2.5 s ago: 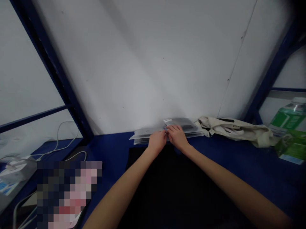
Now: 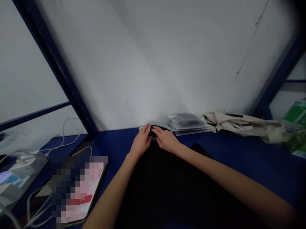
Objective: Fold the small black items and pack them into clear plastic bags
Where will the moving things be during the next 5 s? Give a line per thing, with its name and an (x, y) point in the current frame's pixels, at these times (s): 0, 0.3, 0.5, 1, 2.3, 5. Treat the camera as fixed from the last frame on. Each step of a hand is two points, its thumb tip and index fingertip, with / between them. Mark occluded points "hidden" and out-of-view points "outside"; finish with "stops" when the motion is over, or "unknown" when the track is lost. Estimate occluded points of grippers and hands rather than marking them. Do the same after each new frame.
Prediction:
small black garment: (154, 131) (154, 131) (154, 133) (165, 130) (158, 148) (174, 188)
left hand: (150, 137)/(152, 125) (150, 138)/(153, 126) (150, 138)/(152, 126) (148, 137)/(149, 127) (152, 144)/(152, 142) (141, 207)/(144, 186)
right hand: (158, 138)/(151, 130) (158, 136)/(153, 130) (160, 135)/(155, 132) (173, 130)/(168, 128) (174, 138)/(168, 140) (208, 182)/(208, 183)

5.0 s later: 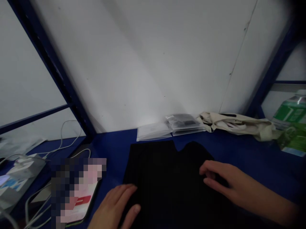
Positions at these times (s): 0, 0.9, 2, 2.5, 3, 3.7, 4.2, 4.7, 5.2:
clear plastic bag: (182, 120) (182, 120) (180, 120) (180, 116) (150, 118) (152, 128) (154, 128) (151, 127) (154, 127)
left hand: (139, 204)/(141, 184) (154, 173)/(152, 160) (149, 145)/(153, 147) (147, 143)/(148, 145) (143, 143)/(144, 137) (143, 143)/(143, 132) (148, 142)/(148, 132) (170, 129)/(169, 129) (144, 134)/(144, 133)
right hand: (202, 178)/(201, 178) (193, 168)/(197, 172) (196, 128)/(191, 121) (192, 116)/(190, 116) (161, 114)/(159, 114) (167, 131)/(168, 129) (170, 130)/(171, 131) (173, 129)/(171, 130) (172, 128)/(171, 130)

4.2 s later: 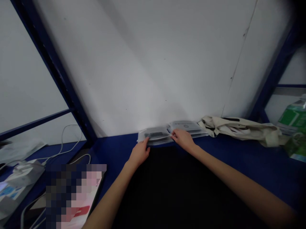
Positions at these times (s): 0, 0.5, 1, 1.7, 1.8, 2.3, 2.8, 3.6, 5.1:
clear plastic bag: (155, 134) (153, 132) (155, 132) (155, 132) (156, 132) (155, 130) (153, 131) (148, 135) (154, 136)
small black garment: hidden hidden hidden hidden hidden (154, 134) (154, 137) (165, 140) (154, 158)
left hand: (149, 148)/(149, 138) (172, 135)/(171, 134) (145, 140)/(145, 138) (144, 144)/(151, 139) (146, 144)/(152, 135) (151, 143)/(151, 129) (148, 144)/(152, 133) (144, 143)/(148, 138) (150, 157)/(152, 148)
right hand: (172, 135)/(173, 136) (174, 135)/(173, 135) (174, 133)/(173, 135) (175, 134)/(174, 135) (175, 134)/(174, 135) (165, 141)/(156, 137) (159, 139)/(155, 136) (170, 129)/(168, 132) (170, 151)/(162, 156)

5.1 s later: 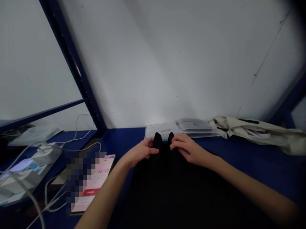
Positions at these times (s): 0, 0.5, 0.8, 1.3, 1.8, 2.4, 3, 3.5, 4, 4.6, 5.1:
clear plastic bag: (194, 124) (194, 124) (194, 124) (194, 124) (194, 124) (194, 124) (194, 124) (194, 124) (195, 124) (185, 115) (158, 127)
small black garment: (164, 153) (164, 168) (166, 175) (174, 179) (176, 184) (177, 185) stops
left hand: (160, 151)/(162, 142) (141, 155)/(140, 152) (139, 154)/(138, 153) (138, 153)/(138, 151) (139, 146)/(139, 143) unknown
right hand: (180, 147)/(171, 151) (194, 152)/(185, 154) (177, 159)/(159, 156) (211, 150)/(207, 152) (202, 147)/(204, 148) unknown

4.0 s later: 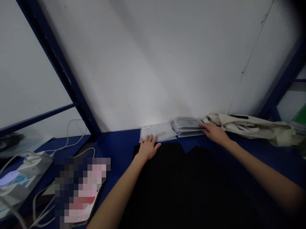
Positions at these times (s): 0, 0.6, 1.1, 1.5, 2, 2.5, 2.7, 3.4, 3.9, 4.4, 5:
clear plastic bag: (188, 123) (178, 115) (153, 128) (155, 130) (151, 129) (149, 130) (155, 129) (160, 131) (159, 130) (155, 129) (153, 128)
left hand: (160, 143)/(157, 137) (160, 143)/(157, 137) (160, 144)/(158, 137) (159, 143)/(158, 137) (162, 140)/(165, 137) (162, 138)/(162, 138) (152, 135)/(152, 135) (142, 137)/(149, 134) (148, 134)/(150, 128) (150, 135)/(151, 127) (150, 136)/(151, 130)
right hand: (204, 129)/(200, 126) (191, 106)/(190, 107) (164, 125)/(164, 127) (173, 132)/(172, 132) (171, 132)/(170, 134) (166, 137)/(167, 140) (170, 132)/(171, 135) (178, 128)/(179, 131) (176, 133)/(172, 132) (163, 137)/(155, 130) (161, 134)/(159, 132)

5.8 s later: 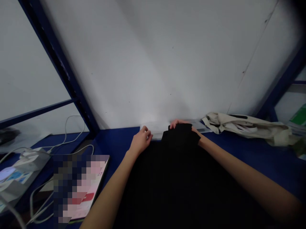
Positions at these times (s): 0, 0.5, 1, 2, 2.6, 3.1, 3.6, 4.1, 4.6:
small black garment: (180, 138) (164, 147) (159, 160) (169, 170) (172, 174) (177, 164) (177, 183) stops
left hand: (152, 135)/(151, 137) (164, 136)/(162, 136) (145, 144)/(144, 144) (133, 154)/(132, 157) (136, 143)/(132, 143) (137, 135)/(138, 136) unknown
right hand: (176, 126)/(174, 129) (169, 140)/(162, 137) (181, 146)/(175, 148) (204, 145)/(198, 147) (197, 138)/(193, 137) (222, 138)/(220, 140) (225, 205)/(213, 196) (208, 219)/(191, 187) (199, 146)/(193, 137)

